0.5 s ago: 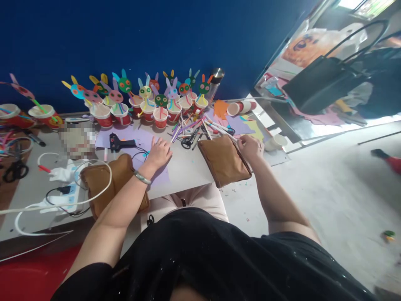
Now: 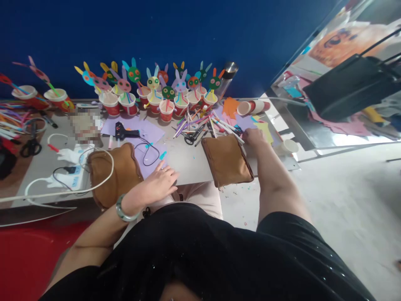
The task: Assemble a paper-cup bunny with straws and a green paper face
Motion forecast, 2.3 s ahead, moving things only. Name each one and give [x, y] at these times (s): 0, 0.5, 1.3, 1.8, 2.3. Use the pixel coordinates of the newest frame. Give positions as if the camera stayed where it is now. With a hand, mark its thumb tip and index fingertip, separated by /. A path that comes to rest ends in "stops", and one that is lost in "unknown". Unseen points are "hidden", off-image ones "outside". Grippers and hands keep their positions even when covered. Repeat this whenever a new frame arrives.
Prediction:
lavender paper sheet: [246, 123] [252, 127] [178, 161] stops
left hand: [176, 185]/[176, 181] [169, 188]/[170, 175] [180, 182]/[178, 170] [183, 181]/[180, 170] [183, 184]/[181, 174]
right hand: [243, 135]/[244, 135] [251, 133]/[245, 130] [195, 149]/[189, 148] [191, 129]/[192, 129] unknown

